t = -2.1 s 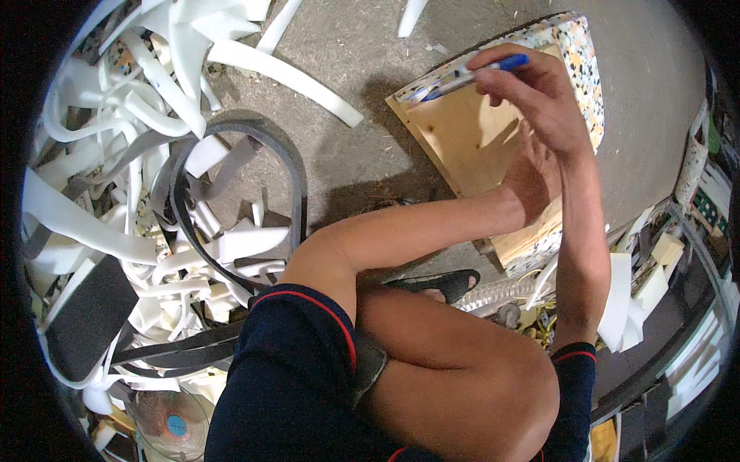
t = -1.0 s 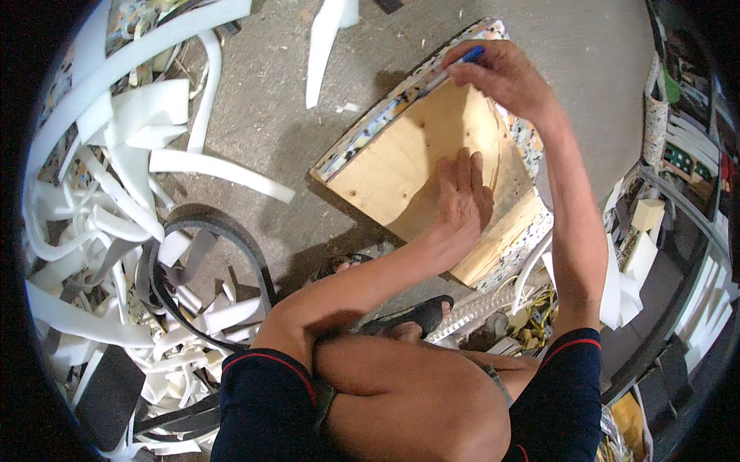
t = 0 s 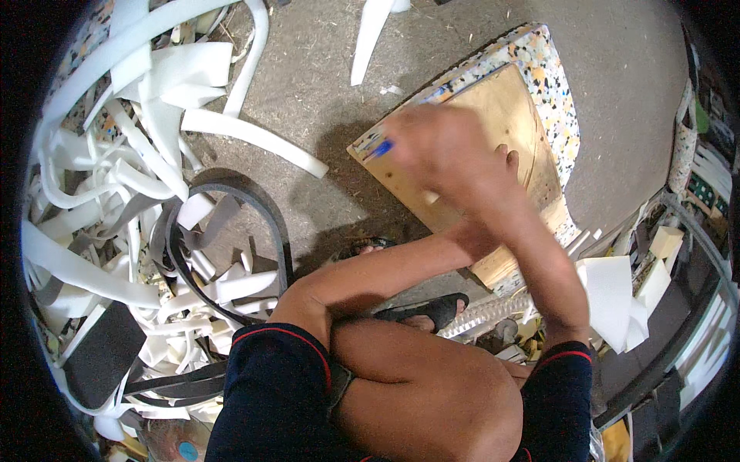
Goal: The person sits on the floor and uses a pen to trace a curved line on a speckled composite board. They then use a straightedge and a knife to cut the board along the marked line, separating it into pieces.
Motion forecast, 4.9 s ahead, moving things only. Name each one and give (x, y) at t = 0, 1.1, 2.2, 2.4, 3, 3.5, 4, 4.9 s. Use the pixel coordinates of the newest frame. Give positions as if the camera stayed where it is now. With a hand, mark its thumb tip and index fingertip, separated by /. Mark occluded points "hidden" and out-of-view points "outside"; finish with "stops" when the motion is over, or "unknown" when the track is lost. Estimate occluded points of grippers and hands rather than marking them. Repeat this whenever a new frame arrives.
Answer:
blue pen: (377, 151) (533, 82) (579, 226) (575, 213) (524, 39) (552, 106) (579, 245) (523, 270)
blue pen cap: hidden (502, 167) (491, 151) (489, 155) (504, 171) (497, 166) (500, 147) (519, 219)
plywood template with curved groove: (497, 144) (475, 176) (491, 190) (489, 186) (476, 169) (478, 177) (497, 192) (501, 213)
left hand: (506, 195)/(503, 170) (503, 173)/(495, 157) (499, 159)/(489, 146) (496, 162)/(488, 149) (504, 176)/(496, 162) (501, 171)/(490, 156) (507, 167)/(512, 124) (482, 240)/(522, 212)
right hand: (400, 144)/(399, 135) (537, 91)/(526, 77) (578, 227)/(576, 220) (574, 215)/(575, 209) (528, 55)/(529, 61) (556, 114)/(543, 101) (579, 248)/(575, 244) (521, 274)/(525, 266)

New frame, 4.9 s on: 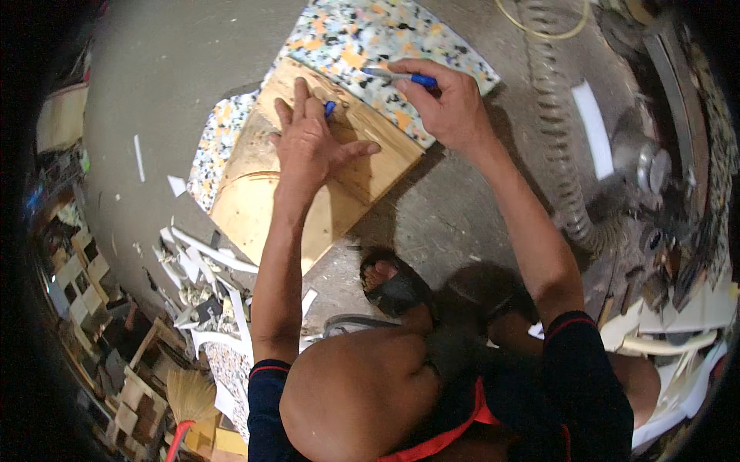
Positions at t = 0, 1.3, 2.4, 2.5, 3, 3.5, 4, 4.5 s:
blue pen: (399, 76) (435, 147) (292, 33) (296, 37) (394, 108) (441, 139) (300, 24) (270, 39)
blue pen cap: (328, 109) (326, 108) (341, 117) (341, 116) (329, 109) (329, 107) (351, 109) (365, 96)
plywood template with curved groove: (303, 173) (310, 170) (297, 165) (299, 166) (311, 166) (311, 165) (296, 166) (288, 184)
left hand: (372, 150)/(321, 106) (369, 147)/(321, 106) (377, 159)/(333, 121) (377, 159)/(334, 120) (370, 149)/(323, 106) (372, 149)/(326, 104) (381, 149)/(338, 112) (392, 141)/(344, 96)
right hand: (399, 84)/(394, 70) (446, 159)/(429, 140) (281, 37)/(284, 34) (286, 38)/(285, 35) (397, 117)/(383, 103) (444, 145)/(445, 140) (292, 32)/(306, 33) (260, 46)/(281, 33)

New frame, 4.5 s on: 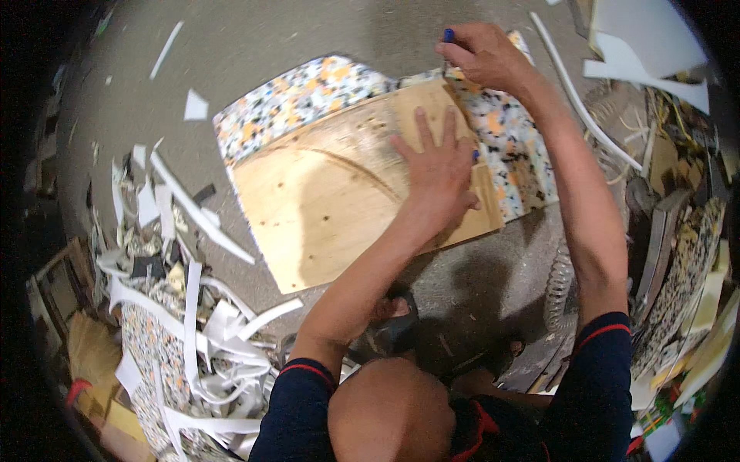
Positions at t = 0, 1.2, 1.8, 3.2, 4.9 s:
blue pen: (446, 51) (581, 269) (569, 278) hidden hidden
blue pen cap: (475, 155) (460, 200) (473, 219) hidden hidden
plywood template with curved groove: (361, 187) (376, 216) (376, 216) (370, 214) (277, 313)
left hand: (473, 201)/(459, 142) (497, 240)/(473, 240) (505, 258)/(486, 255) (290, 201)/(256, 201) (225, 350)/(217, 354)
right hand: (438, 49)/(454, 54) (598, 252)/(585, 237) (583, 269)/(574, 254) (468, 186)/(486, 177) unknown

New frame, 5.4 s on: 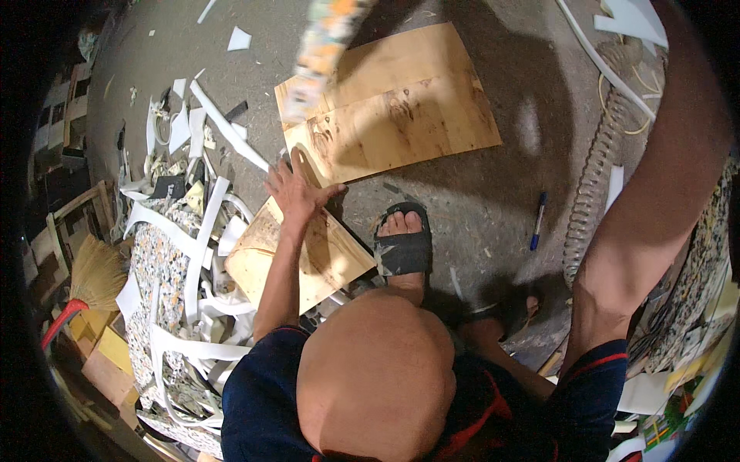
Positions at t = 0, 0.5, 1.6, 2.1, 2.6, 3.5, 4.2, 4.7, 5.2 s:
speckled foam board: hidden hidden (420, 35) (376, 54) (370, 40) (407, 53) (399, 69) stops
plain plywood board: (391, 104) (421, 73) (445, 134) stops
long knife with wooden handle: hidden hidden hidden (577, 348) (581, 330) (574, 361) (467, 78) (460, 58) (460, 57)
left hand: (340, 191)/(297, 149) (346, 104)/(326, 65) (296, 95)/(296, 90) (231, 87)/(238, 95) (291, 72)/(267, 65) (362, 31)/(356, 22) (425, 13)/outside stops

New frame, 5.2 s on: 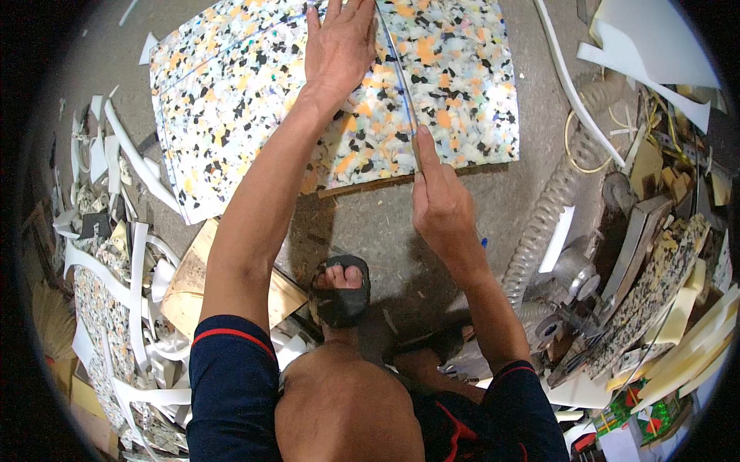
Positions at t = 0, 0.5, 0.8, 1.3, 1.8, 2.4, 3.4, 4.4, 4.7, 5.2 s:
long knife with wooden handle: (408, 104) (408, 104) (405, 96) (406, 95) (407, 96) (408, 101) (412, 127) (416, 144) (420, 155) (424, 170)
right hand: (424, 181)/(427, 132) (418, 179)/(426, 131) (413, 164)/(421, 114) (419, 162)/(424, 114) (413, 162)/(418, 113) (415, 163)/(421, 115) (420, 183)/(426, 138) (419, 195)/(426, 149) (420, 205)/(430, 160) (423, 218)/(432, 174)

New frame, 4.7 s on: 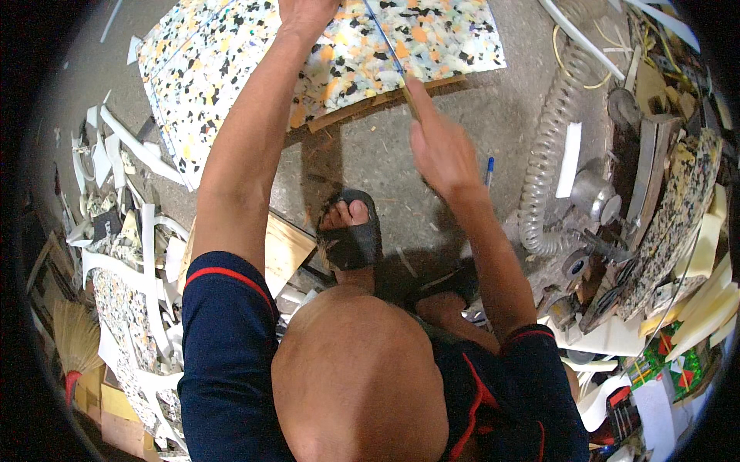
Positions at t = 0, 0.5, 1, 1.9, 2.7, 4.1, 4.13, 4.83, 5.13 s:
speckled foam board: (314, 51) (314, 49) (311, 43) (289, 51) (277, 49) (303, 40) stops
long knife with wooden handle: (397, 62) (403, 74) (409, 92) (399, 72) (402, 89) (410, 140) (412, 142) (423, 121) (382, 37)
left hand: outside outside outside (365, 14)/outside (357, 10)/outside (291, 94)/(292, 65) (279, 93)/(279, 64) (324, 115)/(319, 78) (316, 15)/outside
right hand: (414, 126)/(416, 80) (420, 139)/(421, 92) (427, 161)/(428, 114) (413, 136)/(412, 95) (417, 154)/(418, 115) (428, 198)/(430, 159) (429, 205)/(432, 166) (444, 229)/(455, 186) (417, 137)/(416, 84)

